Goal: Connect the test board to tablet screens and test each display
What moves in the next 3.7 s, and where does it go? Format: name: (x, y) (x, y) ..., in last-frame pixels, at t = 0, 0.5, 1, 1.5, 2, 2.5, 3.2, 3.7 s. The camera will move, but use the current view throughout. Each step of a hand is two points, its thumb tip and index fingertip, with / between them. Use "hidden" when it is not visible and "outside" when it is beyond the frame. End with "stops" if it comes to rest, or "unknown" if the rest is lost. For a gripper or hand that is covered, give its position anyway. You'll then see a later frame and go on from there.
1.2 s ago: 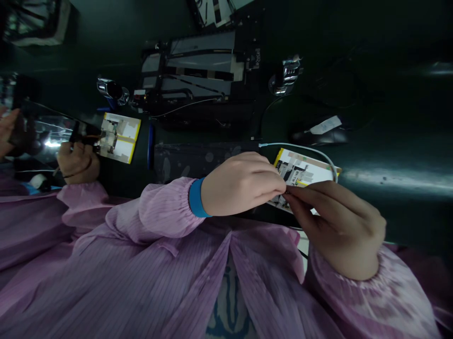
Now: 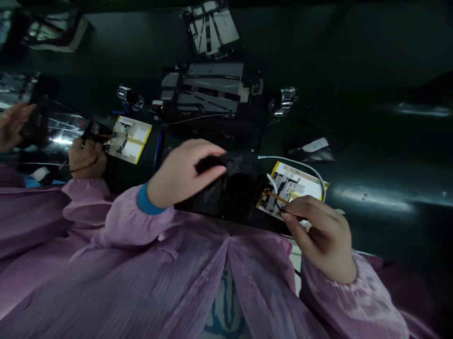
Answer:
black tablet screen: (216, 186) (207, 183) (204, 185) (205, 182) (200, 185) (197, 183) (190, 190) (178, 195)
test board ribbon cables: (279, 201) (286, 195) (278, 189) (274, 188) (271, 207) (271, 207) hidden hidden
left hand: (234, 173)/(236, 164) (170, 154)/(165, 156) (165, 152)/(158, 154) (152, 143)/(158, 144) (150, 152)/(156, 145) (152, 148)/(157, 144) (156, 165)/(159, 142) (153, 165)/(155, 142)
right hand: (283, 209)/(282, 213) (300, 203)/(299, 206) (293, 197)/(291, 195) (294, 194)/(297, 189) unknown

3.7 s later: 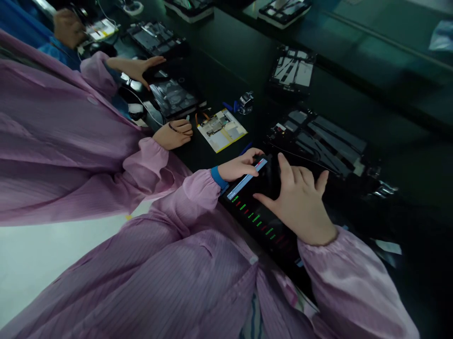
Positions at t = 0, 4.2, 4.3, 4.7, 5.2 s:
black tablet screen: (269, 215) (293, 211) (292, 209) (283, 206) (286, 214)
left hand: (258, 175)/(264, 158) (273, 168)/(268, 160) (274, 172)/(269, 157) (265, 176)/(263, 174) (267, 179)/(270, 165)
right hand: (260, 185)/(280, 155) (242, 205)/(244, 186) (248, 204)/(245, 184) (277, 204)/(269, 181) (317, 224)/(308, 223)

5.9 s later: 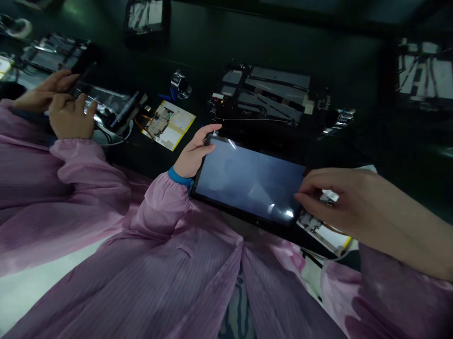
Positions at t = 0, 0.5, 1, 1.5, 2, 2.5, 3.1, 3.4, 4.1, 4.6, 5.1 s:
left hand: (215, 147)/(219, 127) (215, 145)/(219, 125) (216, 146)/(220, 125) (214, 142)/(219, 125) (215, 146)/(221, 126) (213, 143)/(220, 125) (214, 143)/(219, 126) (213, 143)/(219, 125) (214, 144)/(220, 126) (215, 143)/(220, 126) (206, 134)/(217, 133)
right hand: (290, 191)/(303, 205) (280, 123)/(269, 118) (264, 180)/(255, 157) (264, 160)/(264, 159) (303, 135)/(305, 137) (235, 197)/(221, 182) (293, 214)/(323, 178) (289, 212)/(310, 174) (239, 197)/(252, 162) (273, 192)/(291, 158) (306, 171)/(302, 172)

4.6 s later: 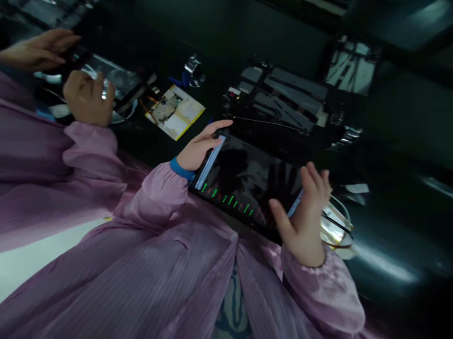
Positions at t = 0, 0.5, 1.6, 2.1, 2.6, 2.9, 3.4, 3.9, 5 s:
white USB cable: (341, 204) hidden (378, 223) (374, 223) (367, 219) (357, 217) (353, 217) (353, 216) (357, 216)
left hand: (225, 141)/(233, 124) (218, 129)/(228, 130) (228, 133)/(230, 133) unknown
right hand: (276, 198)/(301, 169) (307, 181)/(302, 182) (313, 213)/(309, 210) (313, 213)/(305, 209) (308, 214)/(303, 208) (304, 213)/(302, 207) (302, 213)/(301, 208) (296, 210)/(298, 207) (306, 212)/(305, 210)

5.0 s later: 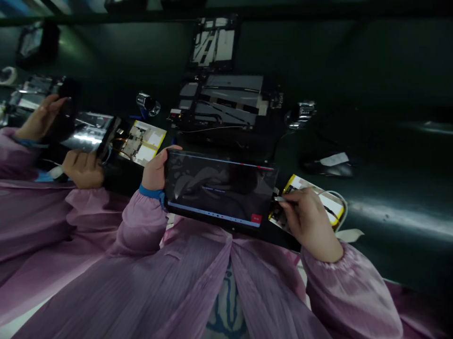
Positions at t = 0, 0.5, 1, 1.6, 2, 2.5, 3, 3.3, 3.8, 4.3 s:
black tablet screen: (219, 190) (231, 188) (227, 189) (215, 190) (208, 190) (208, 191) (212, 190) (216, 188) (219, 191) (226, 188)
white USB cable: (333, 193) (339, 192) (334, 193) (325, 195) (319, 195) (319, 195) (351, 192) stops
thin black cable: (285, 146) (285, 146) hidden hidden hidden hidden hidden (282, 147) (282, 159) (284, 187)
right hand: (280, 202)/(280, 201) (281, 193)/(278, 202) (279, 194)/(275, 202) (276, 195)/(273, 203) (274, 196)/(272, 204) (268, 204)/(265, 201) (289, 163)/(288, 159) (282, 147)/(282, 146) (283, 157)/(285, 159) (282, 193)/(280, 194)

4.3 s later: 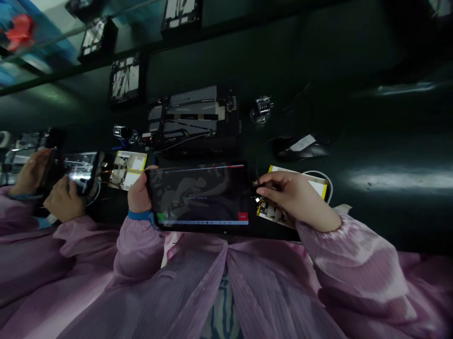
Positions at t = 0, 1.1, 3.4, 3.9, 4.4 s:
left hand: (146, 170)/(153, 169) (145, 169)/(153, 170) (151, 212)/(130, 170) (186, 214)/(161, 170) (193, 219)/(174, 170)

